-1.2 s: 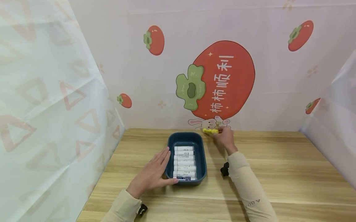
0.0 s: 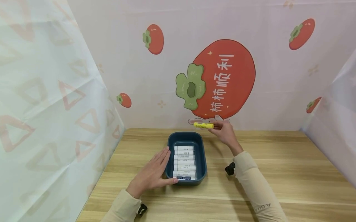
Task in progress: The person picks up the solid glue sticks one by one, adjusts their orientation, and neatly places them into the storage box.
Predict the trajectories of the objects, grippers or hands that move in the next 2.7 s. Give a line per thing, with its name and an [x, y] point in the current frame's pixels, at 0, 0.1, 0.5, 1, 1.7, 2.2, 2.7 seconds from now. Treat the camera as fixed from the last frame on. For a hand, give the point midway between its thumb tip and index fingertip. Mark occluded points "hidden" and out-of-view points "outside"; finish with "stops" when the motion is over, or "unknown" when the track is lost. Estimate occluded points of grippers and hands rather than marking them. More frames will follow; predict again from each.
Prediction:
yellow glue stick: [204, 125] [201, 126] [194, 128] [188, 137] [184, 141] [183, 142] [184, 144]
right hand: [207, 127] [205, 127] [198, 129] [189, 136] [186, 141] [188, 143] [189, 145]

